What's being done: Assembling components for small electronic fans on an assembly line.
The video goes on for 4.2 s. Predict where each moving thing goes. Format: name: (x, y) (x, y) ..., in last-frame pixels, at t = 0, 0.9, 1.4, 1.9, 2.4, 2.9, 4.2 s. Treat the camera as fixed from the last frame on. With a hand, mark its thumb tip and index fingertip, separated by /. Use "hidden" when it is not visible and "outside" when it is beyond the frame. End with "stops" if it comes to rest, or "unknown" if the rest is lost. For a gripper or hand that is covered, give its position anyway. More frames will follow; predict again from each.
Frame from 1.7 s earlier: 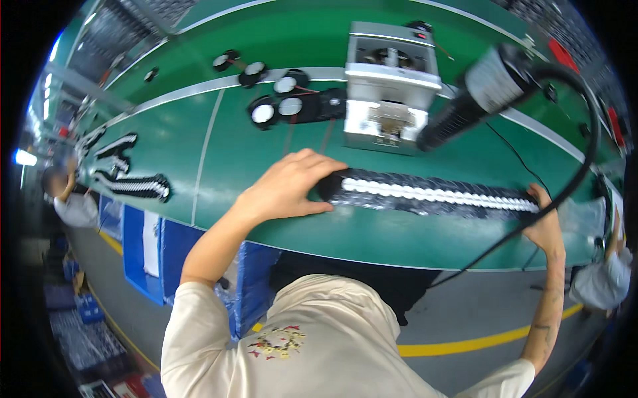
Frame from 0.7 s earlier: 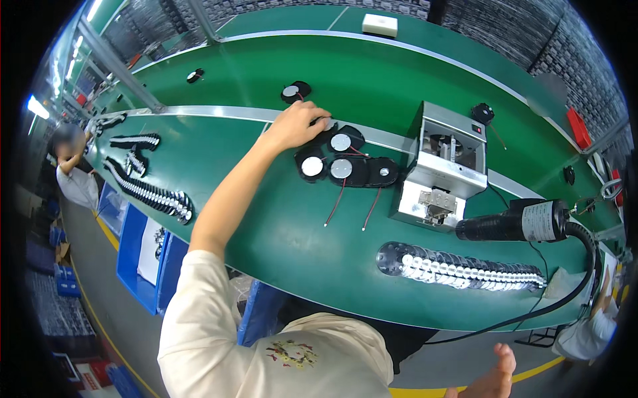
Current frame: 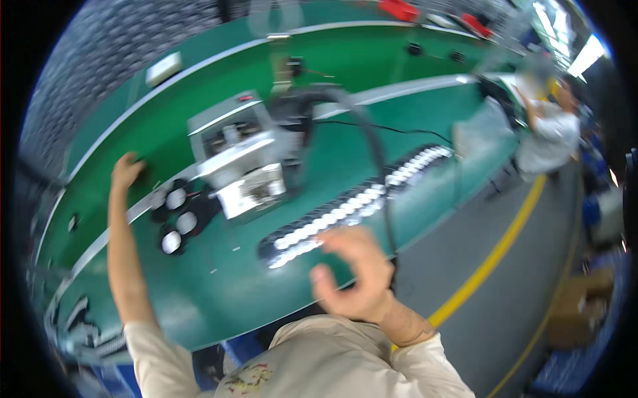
black electric screwdriver: (292, 134) (309, 133) (318, 137) (322, 159) (328, 162) (285, 171) (239, 200)
black wired fan housing: (139, 167) (185, 308) (229, 273) (252, 256) (259, 252) (261, 248) (266, 248)
left hand: (143, 160)/(136, 152) (196, 300)/(183, 269) (258, 280)/(260, 273) (277, 267)/(286, 254) (285, 266)/(292, 250) (289, 265)/(289, 255) (291, 262)/(291, 254)
right hand: (322, 276)/(328, 247) (300, 161)/(312, 116) (308, 157)/(310, 116) (319, 171)/(321, 128) (332, 169)/(332, 113) (314, 158)/(300, 97) (266, 193)/(255, 143)

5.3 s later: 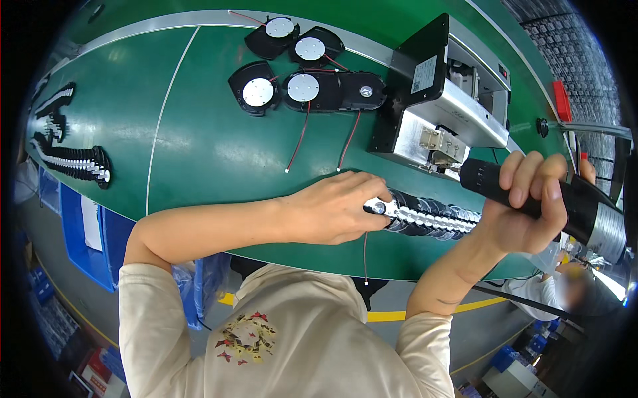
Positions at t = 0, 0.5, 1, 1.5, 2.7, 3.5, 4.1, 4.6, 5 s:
black electric screwdriver: (548, 199) (520, 240) (478, 268) (504, 284) (543, 274) (540, 274) (553, 213) (543, 195) (508, 230)
black wired fan housing: (375, 207) (381, 210) (382, 211) (378, 207) outside stops
black wired fan housing: hidden hidden hidden hidden (221, 89) (384, 212) stops
left hand: (369, 227)/(383, 223) (370, 228)/(381, 224) (366, 230)/(380, 226) (361, 228)/(387, 213) (206, 105)/(273, 39) (377, 233)/(391, 225) (370, 231)/(384, 226) stops
right hand: (558, 192)/(584, 153) (510, 240)/(549, 202) (454, 257)/(499, 234) (490, 294)/(550, 261) (520, 270)/(569, 239) (514, 268)/(560, 219) (548, 208)/(584, 164) (527, 196)/(557, 155) (482, 221)/(519, 193)

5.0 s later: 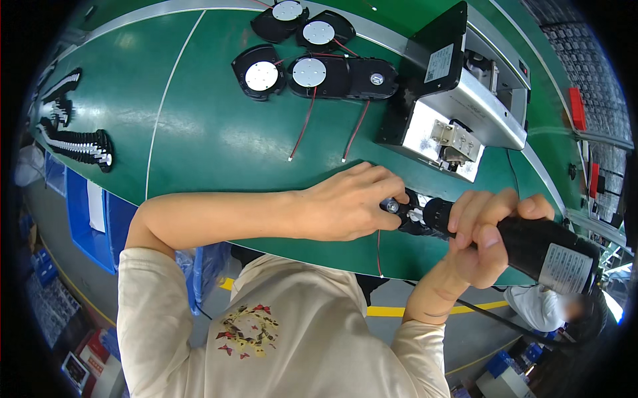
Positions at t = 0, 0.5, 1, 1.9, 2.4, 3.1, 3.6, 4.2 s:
black electric screwdriver: (518, 239) (530, 246) (547, 240) (513, 292) (549, 272) (552, 261) (557, 232) (557, 241)
black wired fan housing: (390, 206) (391, 206) (392, 204) (387, 197) outside outside stops
black wired fan housing: hidden hidden hidden hidden hidden outside outside (361, 231)
left hand: (377, 228)/(390, 225) (377, 229)/(390, 225) (377, 226)/(390, 223) (370, 229)/(392, 222) outside outside unknown
right hand: (491, 227)/(533, 199) (505, 238)/(559, 194) (528, 232)/(575, 187) (483, 300)/(549, 270) (529, 274)/(582, 236) (519, 249)/(552, 226) (532, 222)/(559, 188) (536, 234)/(561, 187)

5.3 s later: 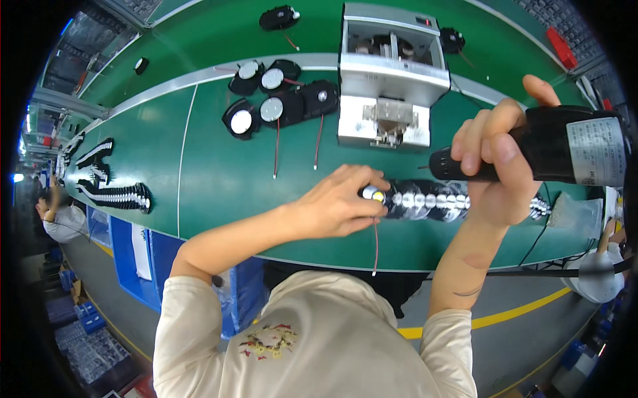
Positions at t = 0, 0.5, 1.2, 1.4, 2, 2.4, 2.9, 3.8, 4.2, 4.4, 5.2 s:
black electric screwdriver: (533, 149) (485, 86) (450, 173) (439, 175) (477, 102) (472, 93) (482, 77) (444, 245) (500, 209) (558, 207) (516, 162)
black wired fan housing: (373, 196) (369, 195) (372, 200) (371, 199) (366, 197) (365, 196) (363, 196) (362, 198) (355, 193) (319, 207) outside
black wired fan housing: (142, 66) (142, 66) (142, 66) (142, 66) (142, 66) (142, 66) (142, 66) (142, 66) (142, 66) (142, 66) (221, 31)
right hand: (496, 138)/(513, 66) (435, 73)/(451, 25) (420, 173)/(465, 122) (406, 178)/(430, 140) (456, 91)/(476, 27) (432, 88)/(437, 32) (427, 76)/(439, 28) (388, 224)/(421, 203) (454, 213)/(501, 133) (544, 201)/(570, 134) (477, 155)/(499, 132)

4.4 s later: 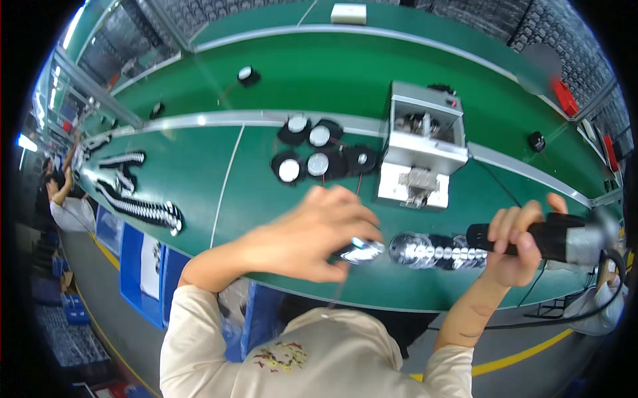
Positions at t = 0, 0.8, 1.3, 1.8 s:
black electric screwdriver: (538, 239) (505, 209) (552, 193) (533, 118)
black wired fan housing: (357, 251) (334, 66) stops
black wired fan housing: (248, 76) (249, 79) (222, 70) (333, 253)
left hand: (338, 263)/(369, 239) (256, 76)/(244, 68) (225, 57)/(230, 54) (332, 233)/(338, 224)
right hand: (525, 236)/(548, 180) (475, 208)/(491, 188) (557, 195)/(564, 163) (551, 97)/(551, 79)

